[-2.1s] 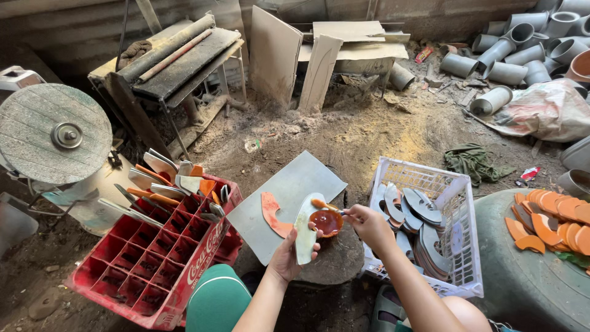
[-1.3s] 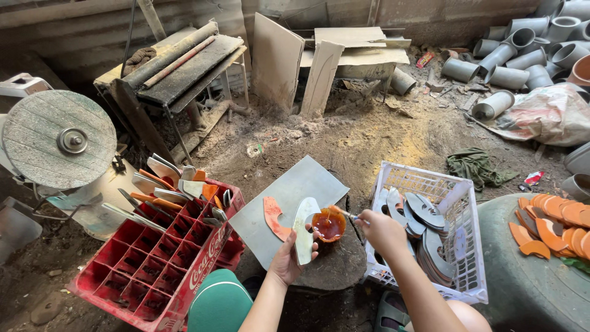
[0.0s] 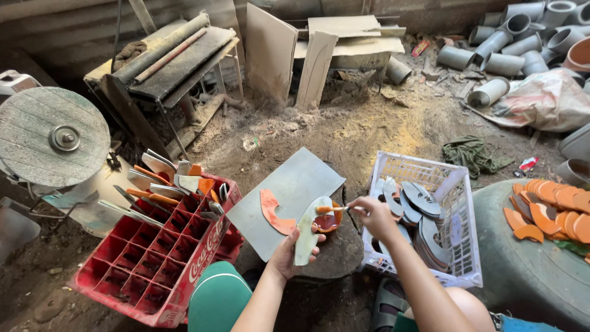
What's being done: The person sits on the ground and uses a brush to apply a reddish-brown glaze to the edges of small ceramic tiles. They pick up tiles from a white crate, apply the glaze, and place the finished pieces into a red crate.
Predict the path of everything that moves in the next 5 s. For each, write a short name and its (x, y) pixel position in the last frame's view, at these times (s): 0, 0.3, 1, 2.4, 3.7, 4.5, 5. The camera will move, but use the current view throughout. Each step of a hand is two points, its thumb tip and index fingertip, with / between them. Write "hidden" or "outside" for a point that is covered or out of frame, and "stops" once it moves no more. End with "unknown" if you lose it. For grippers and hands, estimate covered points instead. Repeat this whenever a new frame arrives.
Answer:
pale grey curved tile: (306, 229) (306, 229) (304, 230) (301, 223) (299, 220) (301, 220) (298, 216)
blue and white handled brush: (338, 208) (341, 207) (337, 206) (343, 203) (325, 207) (339, 196) (342, 193)
left hand: (293, 229)/(313, 230) (294, 230)/(314, 231) (291, 230)/(312, 228) (288, 225)/(308, 221) (287, 222)/(307, 216) (287, 222)/(309, 216) (285, 218)/(305, 212)
right hand: (349, 212)/(349, 207) (348, 213)/(347, 209) (347, 211)/(347, 208) (357, 199)/(359, 202) (340, 214)/(341, 208) (346, 207)/(350, 202) (352, 201)/(353, 196)

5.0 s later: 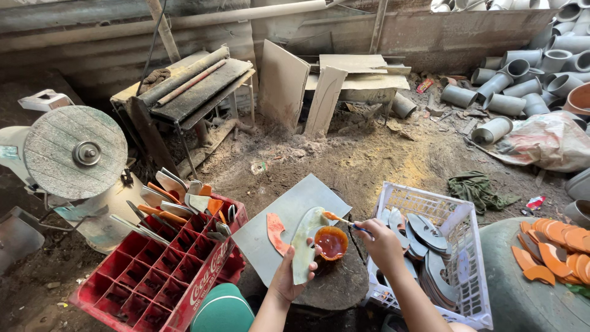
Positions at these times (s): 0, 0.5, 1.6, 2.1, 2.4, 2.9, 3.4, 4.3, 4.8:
pale grey curved tile: (303, 243) (297, 214) (314, 232) (315, 238) (315, 237) (312, 236) (307, 227) stops
blue and white handled brush: (347, 222) (364, 205) (359, 219) (342, 231) (337, 229) (352, 218) (369, 206) (341, 218) (341, 214)
left hand: (290, 245)/(310, 240) (286, 217)/(306, 215) (304, 230)/(323, 234) (307, 235)/(323, 242) (307, 235)/(322, 243) (304, 238)/(320, 240) (297, 226)/(316, 225) (291, 223)/(311, 220) (294, 226)/(316, 225)
right hand: (356, 231)/(358, 226) (374, 222)/(371, 217) (365, 224)/(364, 217) (357, 229)/(354, 226) (353, 228)/(353, 223) (359, 223)/(358, 218) (372, 217)/(370, 214) (345, 228)/(347, 224) (350, 224)/(351, 219)

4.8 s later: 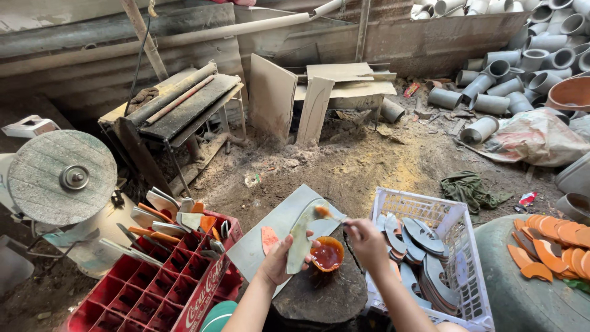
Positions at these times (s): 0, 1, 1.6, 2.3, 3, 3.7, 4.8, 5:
pale grey curved tile: (300, 233) (243, 213) (153, 250) (169, 262) (174, 263) (175, 263) (181, 259) (180, 259)
blue and white handled brush: (336, 219) (336, 246) (339, 252) (340, 255) (321, 249) stops
left hand: (289, 234)/(311, 231) (230, 244)/(233, 214) (129, 277)/(136, 235) (163, 253)/(164, 240) (165, 264)/(172, 237) (158, 272)/(174, 229) (174, 267)/(185, 233) (171, 270)/(183, 235)
right hand: (346, 229)/(347, 223) (350, 244)/(351, 241) (340, 253)/(349, 245) (340, 245)/(343, 240) (237, 252)/(236, 248) (188, 272)/(185, 255) (184, 269)/(184, 256) (180, 269)/(179, 262)

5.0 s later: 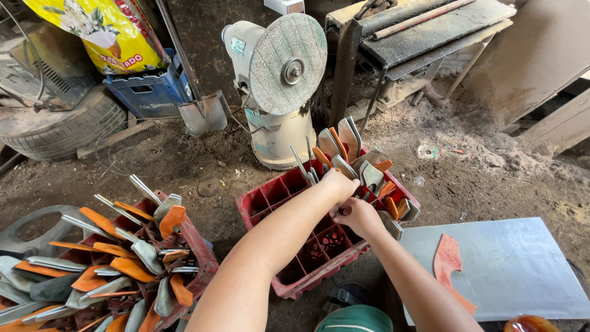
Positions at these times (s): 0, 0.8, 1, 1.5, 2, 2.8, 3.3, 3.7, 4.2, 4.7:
pale grey curved tile: (338, 209) (336, 215) (335, 213) (326, 205) (328, 201) (331, 203) (327, 200) (329, 204) (324, 201) (324, 199)
left hand: (326, 215)/(351, 185) (334, 222)/(350, 192) (331, 221)/(350, 189) (328, 209)/(321, 191) (328, 204)/(324, 195) (324, 196)/(328, 190) (320, 189)/(325, 185) (324, 198)/(324, 191) (323, 199)/(322, 183) (317, 172)/(315, 156)
right hand: (336, 222)/(337, 212) (339, 220)/(338, 213) (333, 220)/(343, 217) (334, 225)/(340, 214) (337, 199)/(340, 196) (340, 187)/(344, 186) (331, 188)/(335, 191) (331, 193)/(333, 195) (328, 192)/(327, 180) (411, 222)/(413, 208)

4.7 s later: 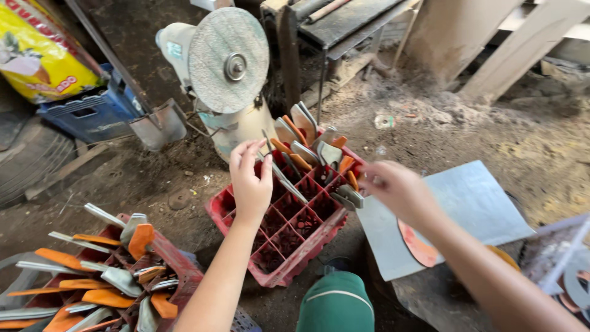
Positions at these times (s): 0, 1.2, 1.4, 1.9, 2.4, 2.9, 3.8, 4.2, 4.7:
orange curved tile: (414, 243) (416, 227) (438, 184) (430, 197) (452, 221) (455, 227) (453, 241) (462, 237) (465, 236)
blue and white handled brush: hidden (511, 286) (506, 286) (487, 269) (495, 271) (546, 273) (530, 269) (526, 278) (540, 266)
left hand: (269, 157)/(263, 142) (411, 227)/(401, 216) (419, 193)/(413, 187) (415, 189)/(423, 192) (436, 213)/(443, 220) (435, 216)/(443, 224) (436, 226)/(444, 234) (437, 223)/(451, 231) (441, 223)/(455, 229)
right hand: (364, 187)/(364, 173) (544, 293)/(556, 295) (535, 289)/(540, 280) (501, 293)/(513, 279) (519, 293)/(519, 283) (574, 311)/(576, 307) (548, 298)/(566, 307) (537, 300)/(552, 303) (558, 299)/(566, 302)

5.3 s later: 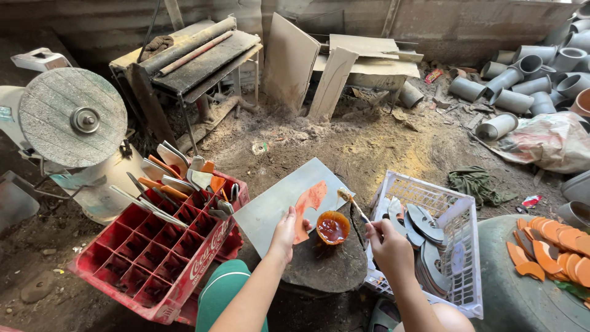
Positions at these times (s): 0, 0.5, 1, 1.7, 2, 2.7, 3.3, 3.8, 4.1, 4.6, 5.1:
orange curved tile: (305, 208) (305, 209) (312, 213) (312, 212) (312, 213) (316, 212) (315, 210) (310, 192) (322, 202) (326, 206) (327, 212)
blue and white handled brush: (360, 212) (355, 215) (338, 223) (344, 220) (332, 224) (330, 222) (363, 209) (368, 207) (355, 212) (342, 228) (355, 219)
left hand: (290, 207)/(304, 212) (287, 207)/(302, 212) (294, 210)/(309, 218) (291, 210)/(305, 217) (294, 212)/(307, 218) (298, 209)/(310, 216) (291, 208)/(307, 219) (303, 204)/(305, 207) (310, 227)/(312, 210) (311, 229)/(313, 214) (309, 232)/(315, 218)
right hand: (368, 226)/(373, 228) (365, 227)/(361, 230) (343, 235)/(346, 229) (347, 233)/(351, 231) (341, 234)/(343, 232) (344, 230)/(348, 227) (367, 217)/(372, 215) (375, 213)/(365, 215) (361, 224)/(364, 221) (351, 232)/(351, 231) (360, 231)/(359, 229)

